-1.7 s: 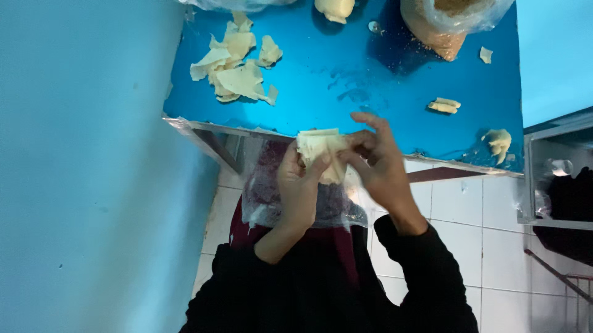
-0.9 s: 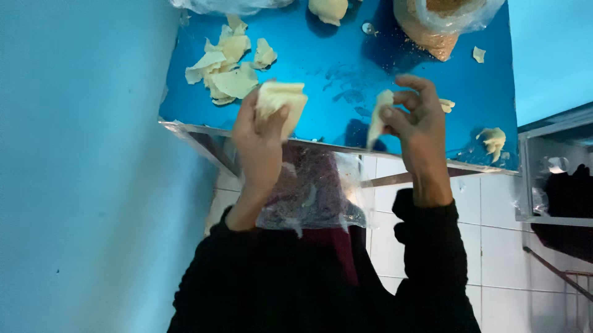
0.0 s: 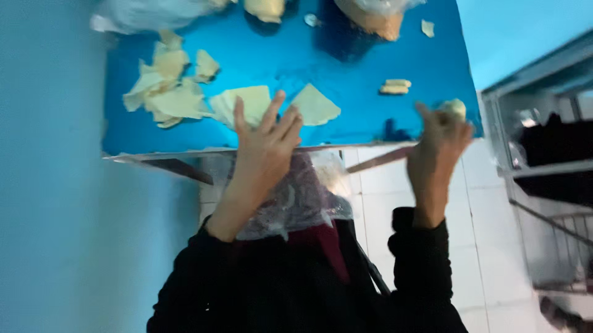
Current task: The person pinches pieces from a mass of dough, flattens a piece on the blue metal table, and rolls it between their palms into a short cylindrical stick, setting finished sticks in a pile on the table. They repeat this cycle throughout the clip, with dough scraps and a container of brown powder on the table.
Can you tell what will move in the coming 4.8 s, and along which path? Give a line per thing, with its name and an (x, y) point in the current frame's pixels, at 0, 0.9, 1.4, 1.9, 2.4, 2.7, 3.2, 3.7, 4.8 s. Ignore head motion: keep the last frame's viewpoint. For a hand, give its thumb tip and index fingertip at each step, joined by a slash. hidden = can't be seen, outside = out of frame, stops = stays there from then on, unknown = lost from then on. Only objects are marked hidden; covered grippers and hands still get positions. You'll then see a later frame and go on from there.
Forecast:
left hand: (300, 137)/(299, 119) (305, 145)/(306, 127) (309, 145)/(307, 125) (311, 141)/(311, 126) (325, 148)/(329, 130) (303, 123)/(291, 117) (300, 119)/(291, 118) (308, 118)/(302, 119) (309, 116)/(312, 118)
right hand: (430, 137)/(417, 108) (350, 112)/(321, 100) (342, 112)/(321, 101) outside outside outside (326, 123)/(324, 106) (348, 121)/(347, 90) (327, 115)/(317, 76)

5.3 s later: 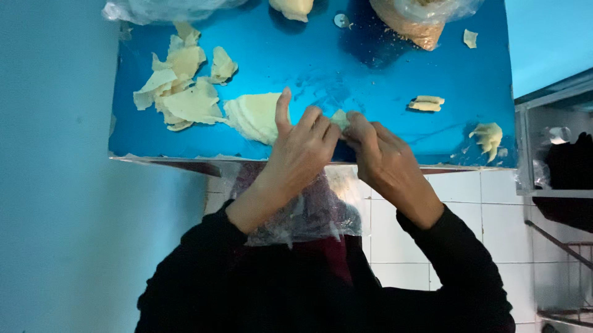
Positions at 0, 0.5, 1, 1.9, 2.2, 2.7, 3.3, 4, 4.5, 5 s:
pale pastry wrapper: (340, 124) (341, 122) (342, 128) (381, 100) (378, 103) (428, 89) stops
pale pastry wrapper: hidden hidden hidden hidden hidden hidden hidden (322, 100) (337, 136) (337, 136)
left hand: (325, 132)/(327, 135) (323, 121)/(323, 125) (324, 127)/(325, 130) (260, 125)/(254, 103) (262, 136)/(261, 118) (260, 140)/(264, 114) (259, 138)/(268, 129) (281, 131)/(262, 110) (323, 167)/(323, 150) (319, 159)/(332, 144)
right hand: (354, 140)/(355, 114) (358, 131)/(352, 100) (355, 134)/(349, 106) (388, 97)/(403, 52) (388, 110)/(385, 67) (336, 122)/(337, 73) (283, 118)/(275, 68) (355, 110)/(346, 78) (506, 167)/(492, 138) (451, 148)/(427, 135)

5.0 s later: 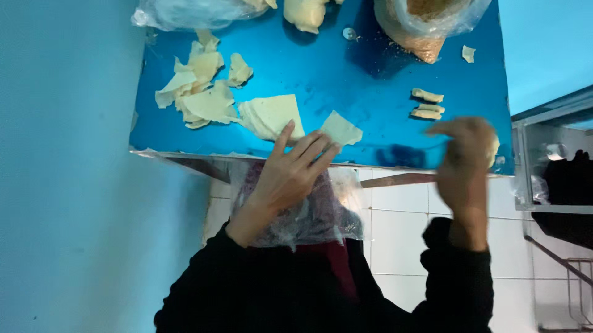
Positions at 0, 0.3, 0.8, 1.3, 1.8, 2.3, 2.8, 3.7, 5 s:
left hand: (320, 160)/(334, 145) (320, 163)/(333, 148) (320, 163)/(333, 149) (317, 161)/(334, 148) (325, 164)/(325, 145) (323, 145)/(314, 138) (321, 138)/(320, 143) (327, 154)/(334, 144) (327, 123)/(328, 120)
right hand: (449, 152)/(427, 138) (371, 133)/(341, 118) (357, 129)/(338, 113) outside outside (336, 132)/(345, 97) (355, 141)/(351, 111) (365, 142)/(369, 104) (347, 127)/(343, 78)

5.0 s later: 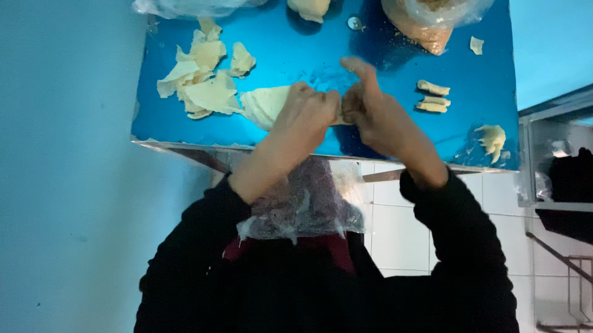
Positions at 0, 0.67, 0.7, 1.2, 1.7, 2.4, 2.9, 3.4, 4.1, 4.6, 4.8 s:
pale pastry wrapper: (340, 113) (339, 112) (339, 112) (338, 98) (403, 99) stops
pale pastry wrapper: hidden hidden hidden hidden (283, 97) (373, 56) (342, 120) stops
left hand: (328, 113)/(330, 111) (326, 128)/(323, 118) (330, 131)/(324, 116) (271, 102)/(268, 80) (265, 125)/(271, 104) (268, 126)/(277, 111) (330, 155)/(333, 134) (331, 155)/(335, 135) (323, 122)/(314, 113) (325, 123)/(316, 118) (321, 119)/(315, 118)
right hand: (348, 117)/(346, 66) (360, 130)/(352, 104) (360, 131)/(351, 104) (349, 100)/(350, 58) (291, 112)/(295, 67) (378, 76)/(384, 50) (381, 121)/(346, 99) (427, 71)/(408, 61) outside (338, 124)/(345, 97) (358, 131)/(352, 104)

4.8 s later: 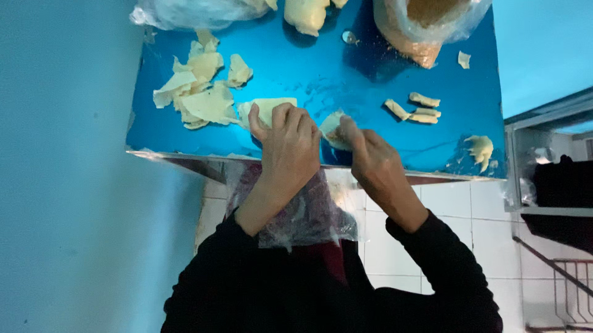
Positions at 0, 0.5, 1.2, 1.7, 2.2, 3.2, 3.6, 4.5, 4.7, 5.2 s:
pale pastry wrapper: (335, 130) (344, 133) (340, 130) (341, 128) (338, 127) (336, 124) (406, 133) stops
pale pastry wrapper: hidden hidden hidden hidden hidden hidden hidden (286, 110) (304, 100) (330, 127)
left hand: (316, 129)/(310, 127) (321, 136)/(329, 130) (324, 129)/(330, 128) (323, 134)/(328, 133) (323, 123)/(328, 127) (321, 141)/(320, 130) (316, 116)/(297, 73) (266, 134)/(275, 122) (269, 132)/(276, 123) (295, 151)/(305, 137)
right hand: (353, 140)/(347, 114) (370, 140)/(370, 103) (347, 137)/(342, 92) (348, 143)/(348, 109) (347, 128)/(347, 85) (351, 136)/(344, 111) (368, 131)/(350, 87) (303, 110)/(306, 78) (329, 89)/(332, 59) (350, 139)/(338, 102)

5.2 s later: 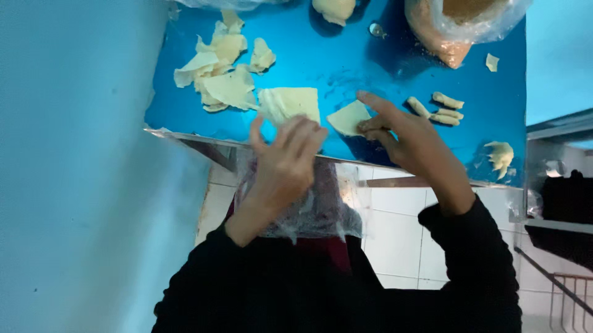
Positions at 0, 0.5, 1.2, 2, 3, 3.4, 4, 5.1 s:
pale pastry wrapper: (349, 119) (353, 124) (352, 119) (361, 137) stops
small thin pastry wrapper piece: hidden hidden hidden (406, 80) (383, 97) (357, 122) (354, 143) (354, 143)
left hand: (308, 143)/(320, 129) (332, 156)/(344, 140) (335, 153)/(344, 136) (346, 162)/(350, 134) (347, 170)/(352, 144) (344, 147)/(345, 136) (327, 156)/(332, 151) (331, 158)/(335, 154)
right hand: (367, 135)/(358, 95) (363, 131)/(367, 90) (359, 135)/(364, 94) (426, 72)/(459, 34) (396, 92)/(421, 56) (366, 142)/(373, 113) (420, 170)/(424, 148) (505, 200)/(484, 188)

